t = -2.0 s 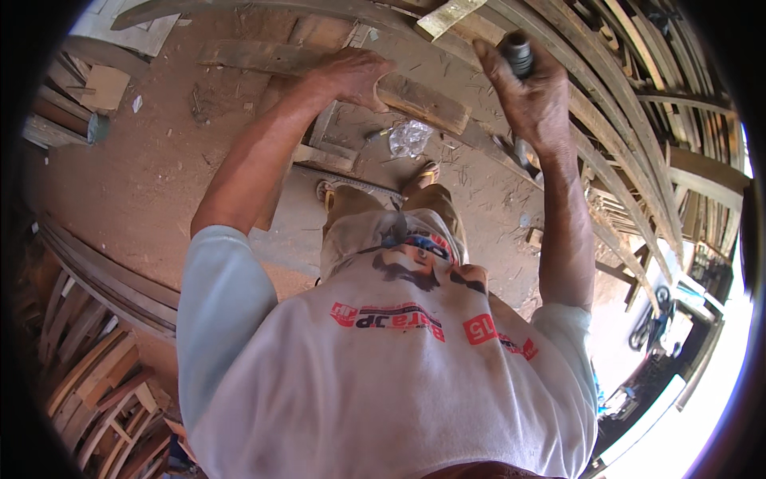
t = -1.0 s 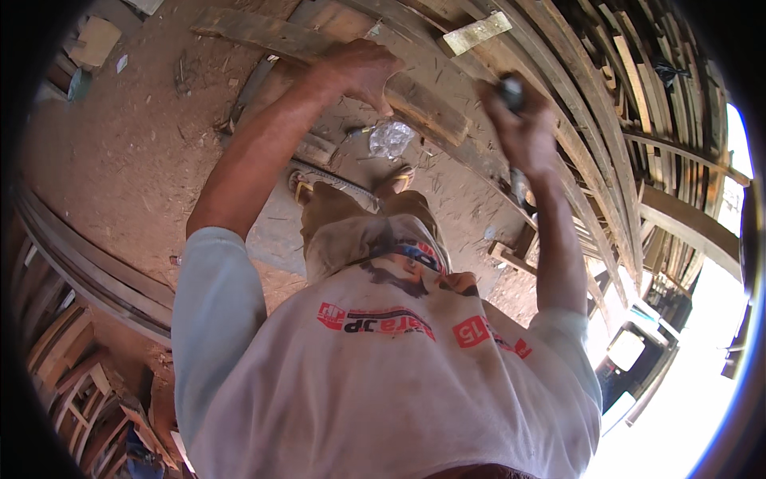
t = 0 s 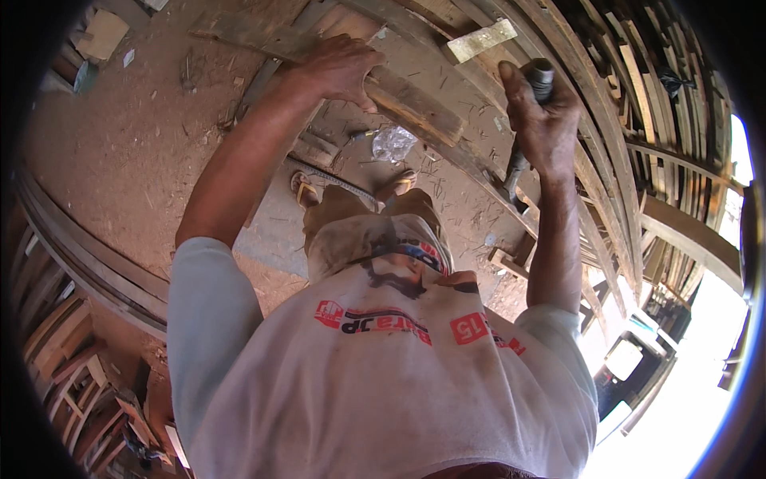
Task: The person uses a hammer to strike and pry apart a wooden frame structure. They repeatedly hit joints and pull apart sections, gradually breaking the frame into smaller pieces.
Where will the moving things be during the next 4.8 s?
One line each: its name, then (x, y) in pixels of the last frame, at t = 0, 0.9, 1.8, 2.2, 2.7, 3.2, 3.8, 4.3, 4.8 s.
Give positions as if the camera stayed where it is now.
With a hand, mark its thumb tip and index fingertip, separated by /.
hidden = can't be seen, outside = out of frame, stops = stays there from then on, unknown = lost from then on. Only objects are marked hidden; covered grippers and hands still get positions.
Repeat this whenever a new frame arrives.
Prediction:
claw hammer with dark handle: (519, 153) (540, 132) (503, 133) (449, 82) (468, 101) (471, 81) (486, 115) (483, 119) (509, 179)
long wooden beam with short attached board: (451, 137) (441, 120) (449, 107) (435, 96) (449, 102) (435, 97) (448, 102) (452, 104) (416, 153)
left hand: (363, 111)/(377, 59) (330, 82)/(330, 27) (279, 91)/(274, 47) (274, 87)/(284, 45) (276, 74)/(281, 52) (272, 74)/(279, 48) (361, 79)/(337, 43) (329, 92)/(336, 37) (288, 115)/(319, 77)
right hand: (503, 69)/(513, 86) (598, 92)/(590, 93) (537, 45)/(538, 55) outside outside/(527, 21) outside (592, 40)/(576, 59) (580, 36)/(572, 57) (664, 275)/(628, 236)

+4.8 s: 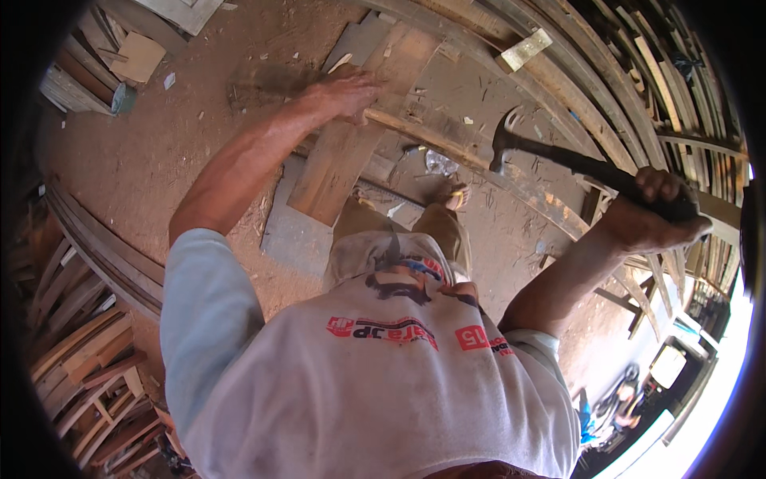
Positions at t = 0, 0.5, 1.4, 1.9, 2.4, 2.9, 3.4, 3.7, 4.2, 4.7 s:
claw hammer with dark handle: (574, 162) (512, 205) (449, 198) (447, 211) (444, 205) (523, 296) (564, 333) (442, 198) (441, 204) (441, 205)
long wooden beam with short attached board: (481, 156) (486, 172) (474, 164) (489, 181) (509, 197) (510, 192) (510, 192) (514, 198) stops
left hand: (361, 124)/(386, 89) (341, 125)/(382, 85) (356, 126)/(366, 90) (352, 134)/(373, 96) (374, 133)/(396, 109) (371, 145)/(397, 115) (372, 139)/(395, 114) (382, 139)/(403, 117) (387, 131)/(406, 113) (393, 128)/(402, 112)
right hand: (703, 222)/(671, 193) (569, 284)/(549, 267) (434, 222)/(437, 225) (426, 224)/(426, 233) (423, 221)/(426, 232) (455, 273)/(458, 252) (490, 291)/(481, 252) (422, 208)/(427, 216) (421, 206)/(426, 217) (418, 218)/(427, 227)

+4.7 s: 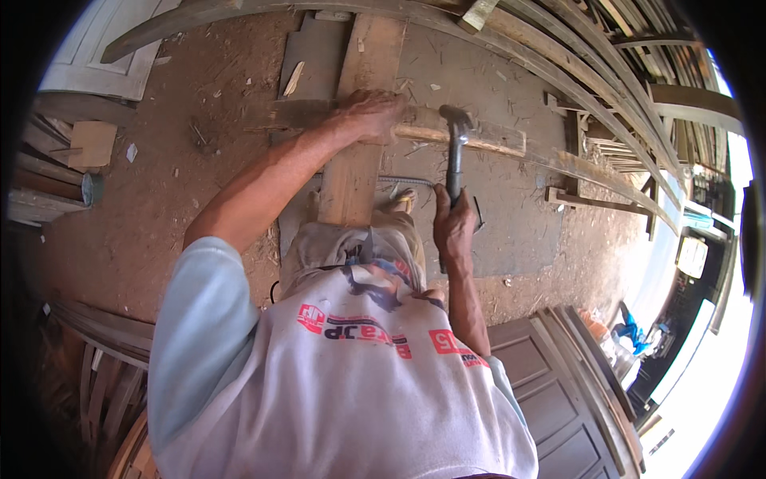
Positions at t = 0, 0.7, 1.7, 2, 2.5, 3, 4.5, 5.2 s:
claw hammer with dark handle: (455, 170) (611, 261) (440, 238) (439, 238) (430, 237) (427, 244) (418, 241) (388, 239)
long wooden beam with short attached board: (517, 144) (511, 142) (507, 109) (510, 115) (504, 94) (517, 97) (427, 124) (441, 134)
left hand: (383, 116)/(385, 98) (381, 132)/(388, 111) (393, 92)/(395, 53) (384, 97)/(404, 55) (390, 81)/(401, 43) (400, 90)/(424, 50) (297, 144)/(312, 91) (298, 152)/(311, 106)
right hand: (440, 189)/(449, 195) (552, 227)/(545, 211) (429, 248)/(426, 262) (427, 252)/(425, 264) (422, 257)/(422, 267) (417, 261)/(416, 272) (411, 255)/(412, 268) (384, 260)/(391, 270)

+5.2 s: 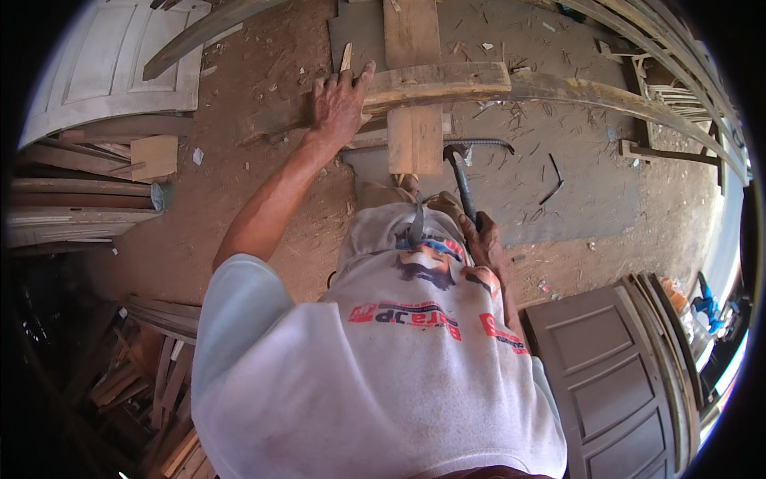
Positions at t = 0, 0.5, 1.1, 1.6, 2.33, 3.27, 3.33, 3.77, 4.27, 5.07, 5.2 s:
claw hammer with dark handle: (466, 194) (480, 228) (450, 171) (419, 121) (577, 167) (416, 152) (415, 151) (409, 161) (429, 183) (410, 188) (408, 182)
long wooden beam with short attached board: (502, 80) (463, 75) (473, 77) (475, 79) (471, 78) (477, 85) (479, 85) (479, 80) (456, 50) (469, 65) (459, 66)
left hand: (362, 116)/(366, 70) (329, 119)/(323, 89) (340, 119)/(324, 79) (350, 121)/(332, 89) (345, 119)/(333, 92) (343, 118)/(346, 83) (343, 117)/(347, 82) (343, 114)/(354, 67) (328, 93)/(349, 62) (334, 106)/(346, 56) (332, 111)/(351, 68)
right hand: (462, 216)/(471, 228) (475, 251)/(483, 259) (437, 209)/(451, 210) (408, 150)/(426, 159) (440, 161)/(442, 131) (394, 183)/(412, 198) (393, 181)/(411, 194) (390, 186)/(404, 196) (406, 205)/(416, 217) (392, 210)/(406, 222) (389, 212)/(403, 223)

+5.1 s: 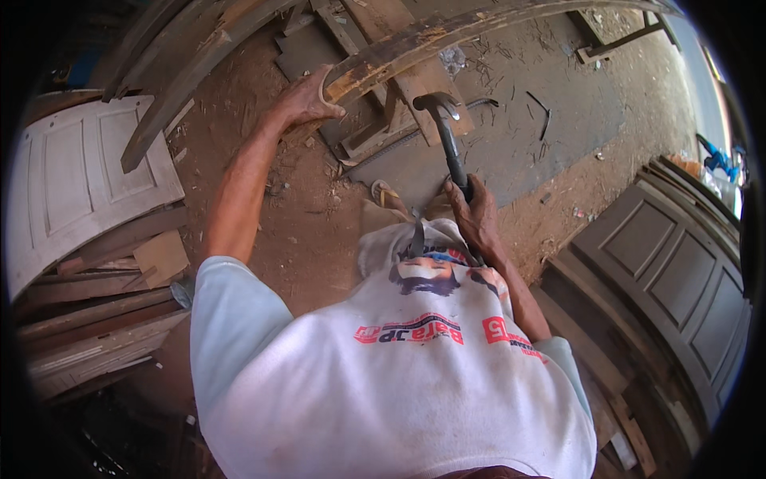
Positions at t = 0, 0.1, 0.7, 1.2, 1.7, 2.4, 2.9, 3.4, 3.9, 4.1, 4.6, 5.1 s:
claw hammer with dark handle: (452, 156) (449, 151) (455, 123) (449, 102) (444, 104) (442, 104) (425, 94) (422, 87) hidden (440, 87) (464, 64) (593, 63)
long wooden beam with short attached board: (445, 30) (440, 33) (446, 36) (447, 33) (466, 29) (445, 36) (433, 35) (425, 34) (421, 37) (433, 37) (430, 35) (419, 41)
left hand: (341, 114)/(328, 66) (345, 116)/(338, 75) (351, 104)/(352, 100) (341, 101)/(324, 81) (332, 122)/(319, 89) (332, 126)/(314, 88) (329, 112)/(310, 82) (335, 116)/(315, 78) (329, 122)/(308, 83) (346, 108)/(327, 64) (337, 104)/(325, 73) (342, 111)/(320, 68)
right hand: (448, 182)/(461, 189) (447, 184)/(461, 191) (454, 154)/(467, 159) (449, 127)/(466, 132) (444, 123)/(457, 125) (438, 127)/(453, 130) (430, 116)/(447, 117) (425, 102)/(444, 97) outside/(475, 8) (448, 109)/(464, 105) (455, 93)/(466, 86) (505, 49)/(477, 49)

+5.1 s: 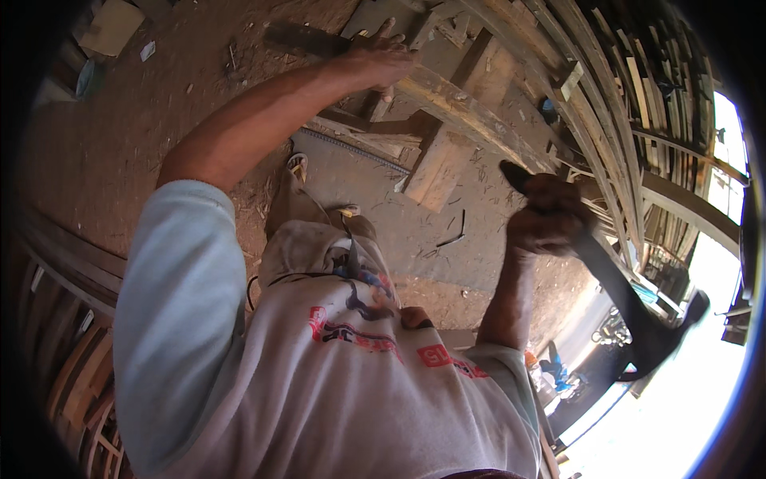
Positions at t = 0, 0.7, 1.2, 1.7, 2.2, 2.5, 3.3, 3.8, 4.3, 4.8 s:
claw hammer with dark handle: (601, 266) (468, 161) (460, 160) (397, 228) (390, 243) (393, 246) (425, 225) (439, 217) (438, 217) (441, 202)
long wooden beam with short attached board: (485, 127) (495, 133) (496, 133) (499, 139) (506, 147) (509, 149) (504, 159) (501, 179) (499, 176) (493, 173)
left hand: (384, 95)/(414, 56) (391, 98)/(408, 61) (389, 95)/(407, 62) (392, 102)/(376, 83) (384, 107)/(403, 59) (379, 105)/(407, 61) (356, 114)/(389, 69) (352, 130)/(392, 108) (396, 151)/(410, 109) (397, 146)/(399, 109)
right hand: (574, 218)/(555, 197) (457, 173)/(464, 180) (449, 181)/(458, 186) (382, 244)/(386, 257) (375, 262)/(377, 274) (380, 264)/(383, 275) (410, 244)/(410, 257) (422, 235)/(420, 247) (422, 228)/(422, 238) (429, 213)/(426, 222)

